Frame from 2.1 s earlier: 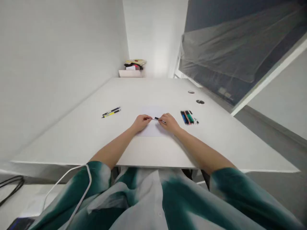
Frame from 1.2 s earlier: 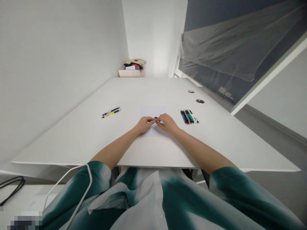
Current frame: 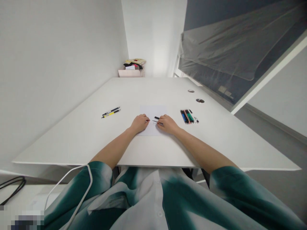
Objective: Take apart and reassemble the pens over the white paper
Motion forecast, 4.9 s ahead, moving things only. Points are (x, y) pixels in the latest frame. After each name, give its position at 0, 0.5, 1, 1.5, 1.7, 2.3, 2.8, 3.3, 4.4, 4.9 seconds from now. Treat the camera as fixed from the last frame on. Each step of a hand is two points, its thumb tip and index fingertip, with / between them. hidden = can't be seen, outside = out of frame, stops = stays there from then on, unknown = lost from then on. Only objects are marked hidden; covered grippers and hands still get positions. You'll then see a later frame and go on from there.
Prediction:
left hand: (148, 121)/(149, 122) (149, 123)/(150, 121) (142, 118)/(143, 116) (137, 117)/(137, 115) (137, 117)/(137, 115) (137, 117)/(137, 115) (137, 117)/(137, 115) (141, 117)/(142, 113) (151, 122)/(152, 124) (149, 121)/(151, 123)
right hand: (158, 124)/(157, 125) (158, 125)/(157, 127) (168, 115)/(166, 115) (170, 118)/(167, 117) (170, 118)/(167, 117) (170, 118)/(167, 117) (170, 118)/(167, 117) (167, 117)/(166, 115) (161, 121)/(160, 122) (160, 122)/(159, 123)

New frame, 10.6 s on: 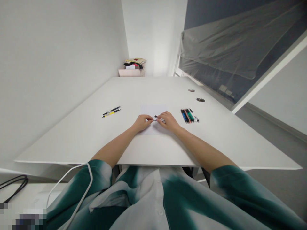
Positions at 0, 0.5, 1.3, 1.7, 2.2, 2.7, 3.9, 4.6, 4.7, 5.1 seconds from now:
thin ink refill: (155, 121) (150, 117) (147, 115) (150, 118) hidden hidden hidden hidden hidden hidden
left hand: (152, 121)/(154, 121) (145, 118)/(146, 118) (143, 117)/(143, 117) (147, 119)/(147, 119) (151, 119)/(149, 118) (151, 119)/(151, 118) stops
right hand: (157, 119)/(156, 120) (162, 119)/(161, 119) (165, 117)/(163, 117) (161, 119)/(159, 119) (160, 120)/(157, 118) stops

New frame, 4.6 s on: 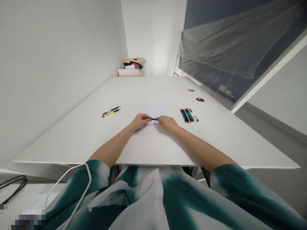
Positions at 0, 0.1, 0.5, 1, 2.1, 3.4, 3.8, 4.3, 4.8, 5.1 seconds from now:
white pen barrel with black grip: (159, 119) (159, 119) (159, 119) (160, 119) (160, 120) (160, 119) (159, 119) (161, 114) (162, 113) (165, 116)
right hand: (158, 121)/(156, 120) (158, 122)/(156, 119) (158, 121)/(156, 119) (160, 121)/(158, 119) (160, 121)/(158, 119) (159, 120)/(157, 120) (160, 121)/(159, 119) (166, 107)/(161, 112) (174, 104)/(164, 111) (158, 114)/(157, 117)

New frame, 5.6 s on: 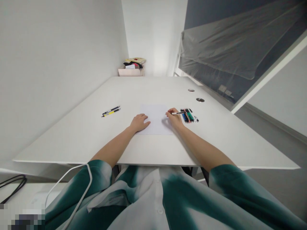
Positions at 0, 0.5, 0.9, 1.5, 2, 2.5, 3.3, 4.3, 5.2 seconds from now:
white pen barrel with black grip: (176, 113) (170, 115) (170, 115) (172, 114) (165, 116) (164, 113) (158, 119) (164, 117) (182, 116)
left hand: (149, 122)/(148, 119) (149, 122)/(148, 118) (149, 122)/(147, 118) (149, 122)/(148, 118) (154, 121)/(156, 120) (152, 119)/(153, 119) (148, 118)/(149, 118) (146, 118)/(147, 111) (145, 117)/(145, 115)
right hand: (166, 113)/(168, 113) (163, 116)/(165, 120) (163, 117)/(165, 119) (162, 113)/(164, 115) (160, 113)/(157, 118) (174, 104)/(162, 112) (161, 118)/(157, 118) (164, 118)/(168, 123) (183, 116)/(183, 118)

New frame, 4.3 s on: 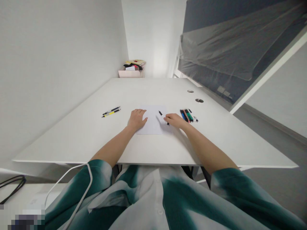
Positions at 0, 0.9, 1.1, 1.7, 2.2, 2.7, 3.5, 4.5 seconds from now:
white pen barrel with black grip: (164, 118) (182, 116) (182, 116) (182, 116) (182, 116) (182, 116) hidden (181, 116)
left hand: (146, 118)/(147, 112) (145, 117)/(145, 115) stops
right hand: (163, 119)/(168, 123) (182, 116)/(183, 118) (182, 117)/(183, 118) (182, 118)/(183, 118) (182, 117)/(183, 119) (183, 117)/(184, 119) (175, 113)/(175, 114) (162, 121)/(162, 118)

